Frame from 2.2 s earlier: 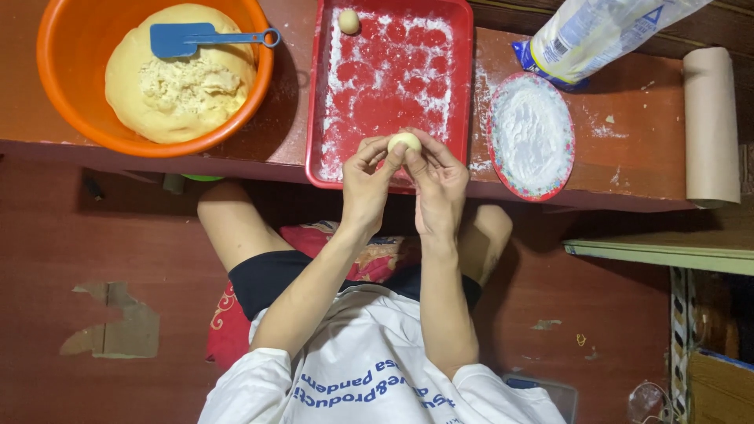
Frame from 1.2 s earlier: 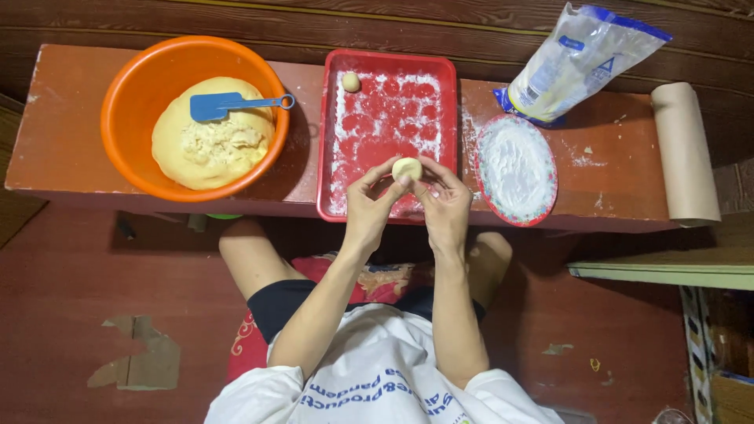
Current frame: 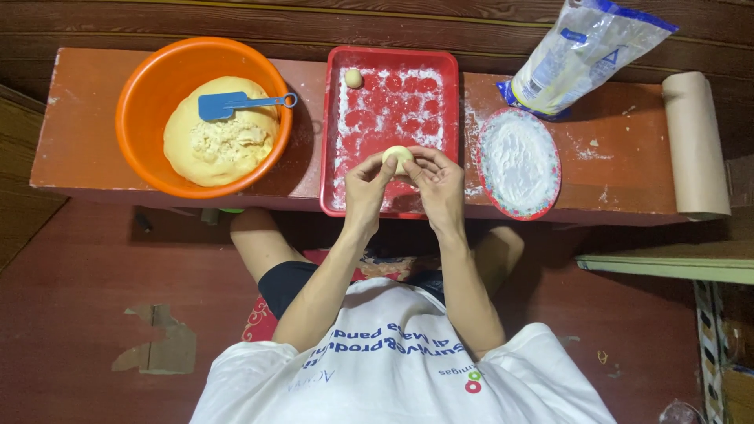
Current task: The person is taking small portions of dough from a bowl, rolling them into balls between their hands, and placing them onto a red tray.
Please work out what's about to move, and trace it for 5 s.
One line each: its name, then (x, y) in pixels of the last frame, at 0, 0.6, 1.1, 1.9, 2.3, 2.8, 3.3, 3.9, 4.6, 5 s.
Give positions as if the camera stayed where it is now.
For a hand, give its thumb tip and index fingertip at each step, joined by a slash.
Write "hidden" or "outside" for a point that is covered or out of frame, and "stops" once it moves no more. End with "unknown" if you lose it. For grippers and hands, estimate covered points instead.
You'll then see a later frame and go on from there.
flattened piece of yellow dough: (398, 158) (403, 158) (401, 158) (400, 155) (403, 150) (406, 151) (413, 148) (409, 146) (408, 151) (415, 143)
left hand: (398, 158)/(398, 153) (412, 166)/(403, 154) (402, 160)/(397, 151) (407, 160)/(402, 150) (408, 154)/(402, 145) (413, 154)/(409, 148) (413, 152)/(412, 148) (414, 153)/(410, 140) (407, 151)/(403, 144) (413, 157)/(403, 138)
right hand: (406, 162)/(410, 146) (409, 161)/(415, 135) (409, 165)/(416, 139) (410, 164)/(421, 138) (406, 160)/(417, 137) (417, 148)/(427, 125) (421, 149)/(433, 130) (414, 155)/(420, 136) (409, 154)/(417, 137) (412, 157)/(425, 126)

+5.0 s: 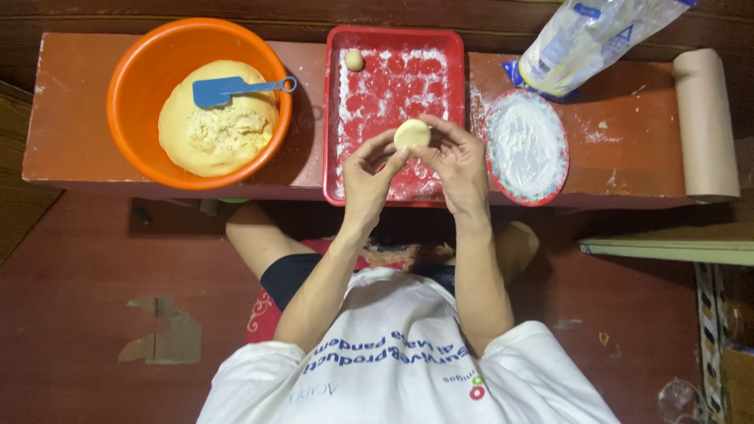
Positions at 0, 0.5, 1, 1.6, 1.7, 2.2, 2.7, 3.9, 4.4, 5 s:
flattened piece of yellow dough: (412, 134) (411, 130) (394, 144) (412, 135) (414, 134) (403, 137) (398, 135) stops
left hand: (411, 149)/(400, 129) (408, 136)/(406, 127) (335, 98)/(394, 61) (389, 124)/(403, 118) (400, 128)/(399, 116) (405, 143)/(393, 124) (401, 137)/(398, 129) (402, 136)/(388, 118) (401, 138)/(393, 124) (400, 138)/(395, 127)
right hand: (410, 149)/(423, 116) (418, 135)/(421, 119) (397, 169)/(394, 141) (421, 129)/(414, 115) (411, 141)/(417, 119) (396, 140)/(406, 116) (407, 135)/(422, 106) (405, 135)/(407, 108) (408, 132)/(415, 101) (400, 140)/(405, 111)

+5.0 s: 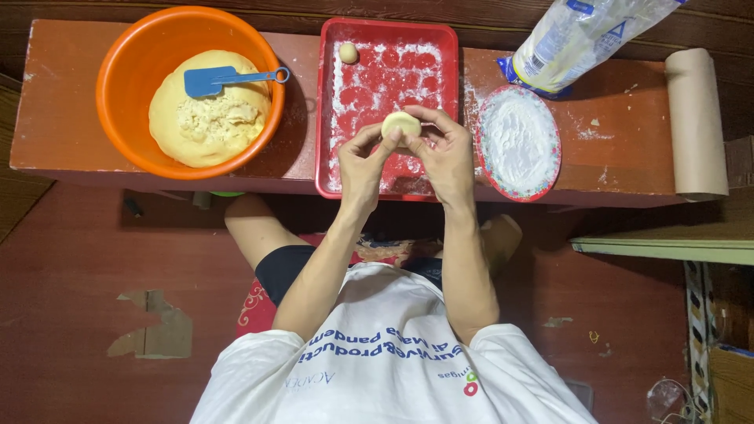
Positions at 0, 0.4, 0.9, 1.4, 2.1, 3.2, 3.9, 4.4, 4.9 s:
flattened piece of yellow dough: (401, 127) (405, 130) (403, 132) (400, 134) (400, 135) (405, 139) (401, 140) (397, 139) (403, 143)
left hand: (403, 132)/(397, 121) (411, 141)/(401, 119) (411, 139)/(405, 124) (405, 139)/(399, 122) (404, 137)/(399, 129) (407, 143)/(406, 137) (405, 144)/(399, 133) (402, 143)/(391, 129) (403, 145)/(394, 134)
right hand: (402, 135)/(408, 105) (406, 135)/(404, 110) (409, 134)/(402, 112) (403, 135)/(399, 111) (398, 147)/(408, 110) (405, 141)/(404, 119) (400, 142)/(405, 112) (402, 150)/(406, 129) (408, 138)/(415, 121)

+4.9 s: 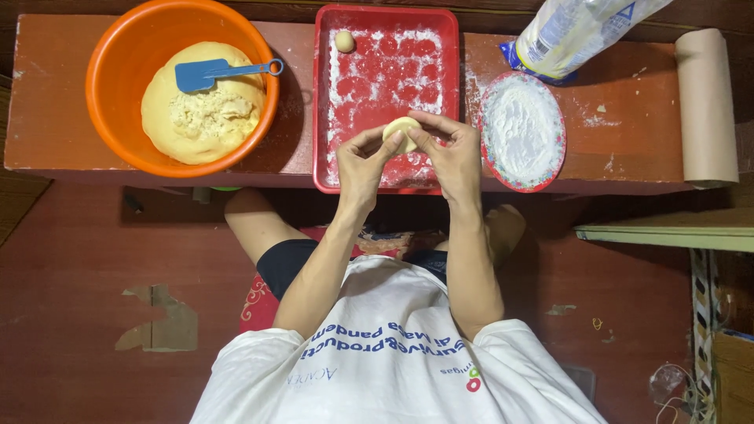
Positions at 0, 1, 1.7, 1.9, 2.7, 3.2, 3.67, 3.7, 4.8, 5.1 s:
flattened piece of yellow dough: (402, 133) (405, 133) (387, 165) (382, 174) (408, 174) (373, 151) (367, 151) (364, 151) (313, 151) (316, 154)
left hand: (402, 135)/(392, 124) (393, 134)/(388, 123) (325, 117)/(392, 76) (321, 124)/(393, 86) (343, 138)/(369, 127) (372, 140)/(379, 137) (356, 136)/(369, 134) (352, 135)/(367, 133) (323, 148)/(319, 133) (325, 152)/(324, 138)
right hand: (407, 128)/(414, 110) (400, 135)/(413, 113) (358, 153)/(366, 90) (418, 130)/(392, 88) (413, 173)/(413, 156) (503, 124)/(506, 106) (504, 133)/(515, 115) (506, 133)/(516, 115) (383, 122)/(408, 106) (377, 120)/(388, 91)

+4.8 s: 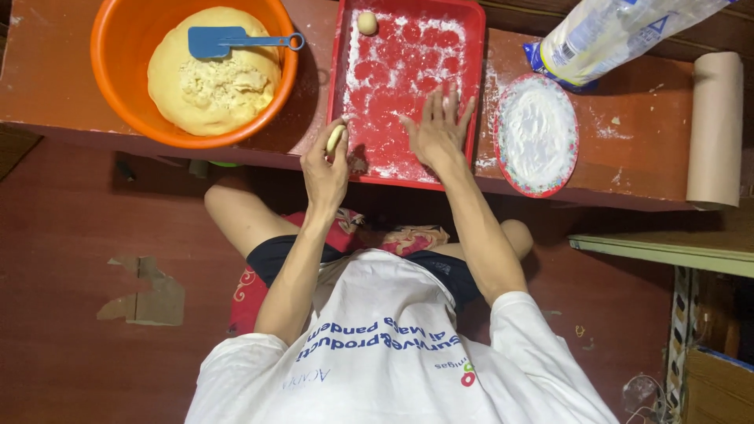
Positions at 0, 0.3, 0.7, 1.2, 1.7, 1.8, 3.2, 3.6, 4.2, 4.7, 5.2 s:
left hand: (347, 136)/(344, 120) (348, 140)/(348, 126) (349, 141)/(349, 127) (353, 138)/(352, 124) (351, 135)/(351, 123) (351, 137)/(351, 123) (345, 131)/(346, 122) (348, 131)/(352, 126) (326, 125)/(336, 119) (298, 118)/(328, 108) (347, 133)/(329, 115)
right hand: (406, 115)/(430, 100) (399, 112)/(413, 83) (373, 153)/(378, 130) (380, 136)/(395, 111) (386, 136)/(402, 116) (421, 116)/(439, 97) (380, 152)/(397, 130) (354, 145)/(360, 133) (401, 136)/(407, 122) (523, 133)/(534, 128) (388, 146)/(395, 128)

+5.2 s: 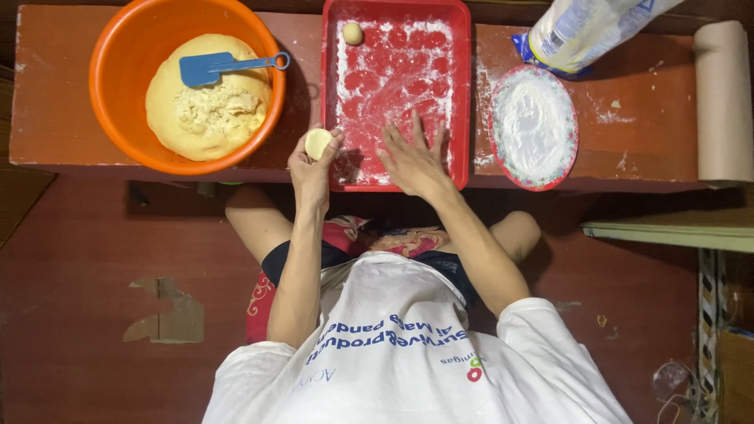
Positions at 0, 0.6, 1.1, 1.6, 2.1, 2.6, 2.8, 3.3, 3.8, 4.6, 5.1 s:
flattened piece of yellow dough: (318, 144) (325, 145) (381, 140) (388, 127) stops
left hand: (337, 141)/(319, 125) (327, 139)/(320, 124) (382, 140)/(374, 120) (361, 152)/(351, 136) (367, 157)/(352, 139) (370, 159)/(354, 141) (368, 160)/(354, 142) (367, 159)/(355, 142) stops
right hand: (380, 150)/(387, 131) (379, 157)/(382, 139) (386, 150)/(388, 126) (399, 137)/(400, 116) (379, 151)/(384, 128) (377, 146)/(385, 123) (381, 144)/(389, 122) (372, 160)/(382, 137) (379, 153)/(387, 128) (387, 155)/(397, 131) (375, 155)/(384, 130)

